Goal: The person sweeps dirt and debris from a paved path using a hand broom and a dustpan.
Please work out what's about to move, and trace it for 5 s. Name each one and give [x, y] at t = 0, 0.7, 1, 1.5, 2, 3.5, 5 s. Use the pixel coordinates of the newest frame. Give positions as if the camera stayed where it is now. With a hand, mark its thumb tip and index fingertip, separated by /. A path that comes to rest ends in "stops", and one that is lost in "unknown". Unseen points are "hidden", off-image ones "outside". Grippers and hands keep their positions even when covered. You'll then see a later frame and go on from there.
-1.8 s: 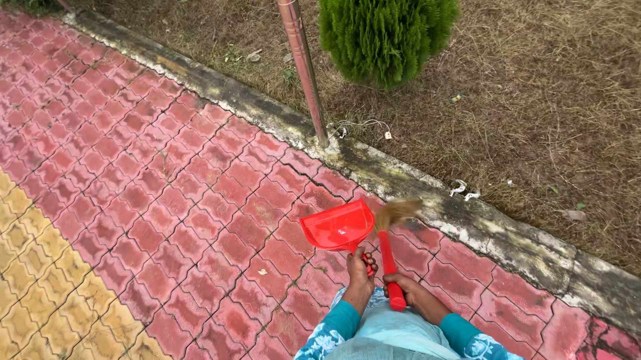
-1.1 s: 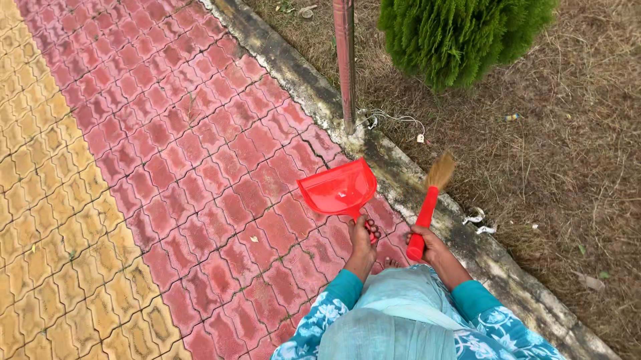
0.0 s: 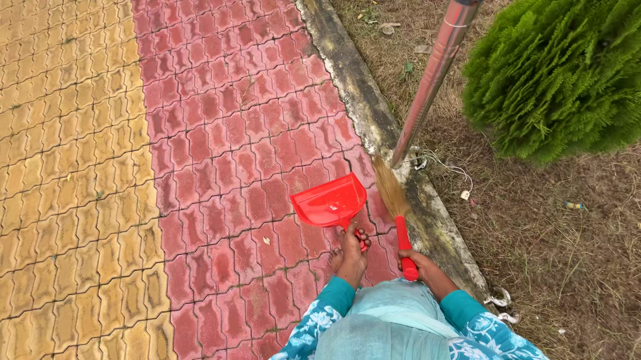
red plastic dustpan: [330, 203] [267, 203] [259, 185] [273, 132] [274, 102] [247, 51] outside
straw hand broom with red handle: [401, 222] [314, 189] [318, 136] [326, 128] [326, 64] [318, 40] outside
left hand: [355, 224]/[351, 228] [294, 213]/[292, 217] [285, 195]/[285, 198] [295, 138]/[297, 142] [294, 109]/[294, 113] [267, 54]/[269, 58] outside
right hand: [395, 248]/[395, 250] [325, 216]/[327, 220] [328, 172]/[327, 176] [320, 142]/[321, 145] [328, 88]/[329, 92] [313, 48]/[314, 50] outside

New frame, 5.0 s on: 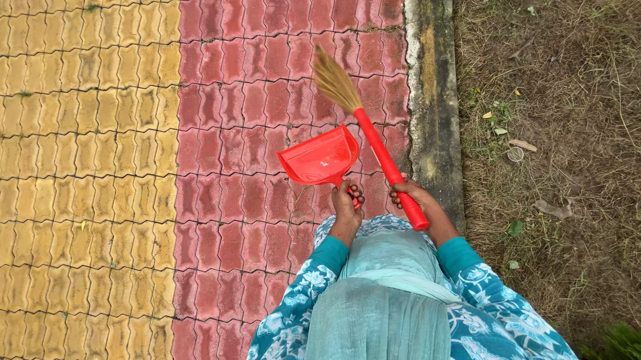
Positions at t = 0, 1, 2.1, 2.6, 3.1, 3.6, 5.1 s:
red plastic dustpan: [320, 158] [321, 64] outside outside outside outside outside
straw hand broom with red handle: [372, 136] [374, 33] outside outside outside outside outside
left hand: [348, 181]/[346, 183] [355, 82]/[351, 87] outside outside outside outside outside
right hand: [393, 188]/[393, 188] [403, 89]/[403, 89] outside outside outside outside outside

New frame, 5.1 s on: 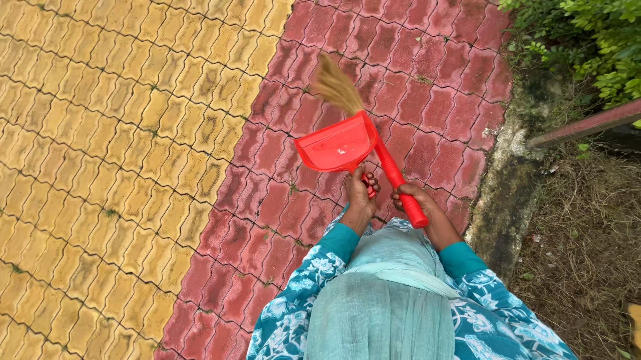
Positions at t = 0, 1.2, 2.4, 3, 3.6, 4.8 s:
red plastic dustpan: [338, 145] [337, 28] outside outside outside outside
straw hand broom with red handle: [378, 146] [423, 22] outside outside outside outside
left hand: [363, 167]/[363, 169] [351, 43]/[361, 51] outside outside outside outside
right hand: [399, 187]/[394, 190] [420, 62]/[420, 67] outside outside outside outside

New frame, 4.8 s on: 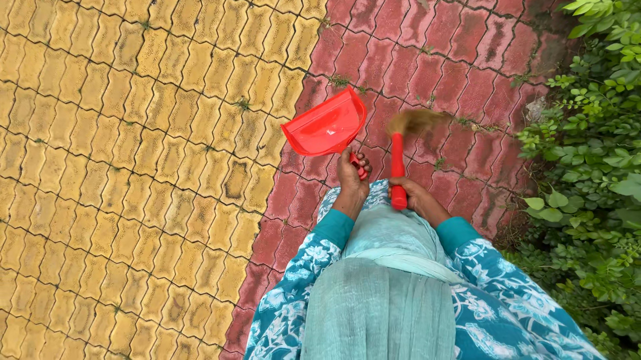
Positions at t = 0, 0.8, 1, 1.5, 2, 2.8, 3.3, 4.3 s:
red plastic dustpan: [325, 126] [352, 75] [335, 94] [296, 118] [326, 116] [312, 119] [259, 173] [189, 210]
straw hand broom with red handle: [398, 148] [484, 61] [423, 83] [320, 67] [308, 125] [316, 143] [256, 226] [231, 234]
left hand: [348, 147]/[352, 152] [380, 90]/[382, 94] [365, 102]/[368, 106] [341, 116]/[340, 120] [336, 137]/[346, 137] [347, 139]/[336, 132] [313, 203]/[309, 204] [270, 202]/[274, 202]
right hand: [389, 173]/[390, 177] [439, 80]/[439, 83] [411, 103]/[413, 106] [367, 107]/[367, 111] [345, 149]/[347, 156] [333, 128]/[333, 135] [308, 183]/[308, 183] [227, 192]/[231, 193]

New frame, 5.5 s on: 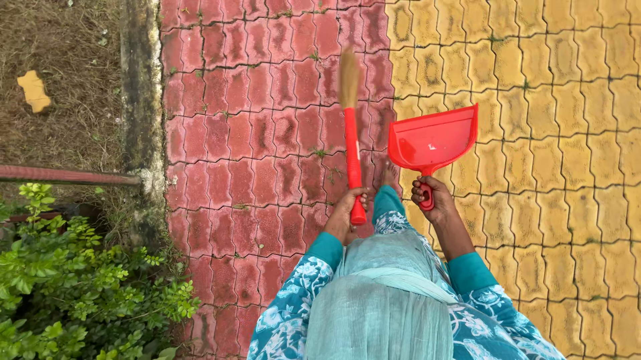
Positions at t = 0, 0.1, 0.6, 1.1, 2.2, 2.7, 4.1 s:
red plastic dustpan: [433, 141] [424, 128] [457, 48] [452, 21] outside outside outside
straw hand broom with red handle: [352, 135] [324, 130] [385, 84] [368, 26] outside outside outside
left hand: [367, 189]/[364, 192] [354, 172]/[351, 174] [398, 130]/[394, 134] [385, 81]/[383, 83] outside outside outside
right hand: [425, 178]/[421, 179] [417, 163]/[416, 166] [453, 88]/[449, 91] [446, 60]/[443, 63] outside outside outside

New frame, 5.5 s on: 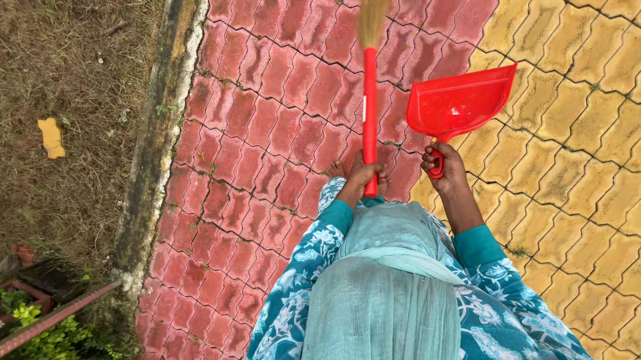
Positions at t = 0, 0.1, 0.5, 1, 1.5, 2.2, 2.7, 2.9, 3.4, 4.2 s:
red plastic dustpan: [458, 105] [449, 96] [422, 44] outside outside outside outside outside outside outside
straw hand broom with red handle: [370, 85] [331, 81] [278, 95] [367, 51] outside outside outside outside outside outside
left hand: [381, 168]/[372, 151] [366, 152]/[354, 142] [320, 123]/[320, 122] [347, 100]/[349, 94] [318, 12]/[307, 10] outside outside outside outside outside
right hand: [436, 145]/[434, 146] [431, 139]/[429, 139] [408, 90]/[405, 91] [381, 39]/[380, 40] outside outside outside outside outside outside

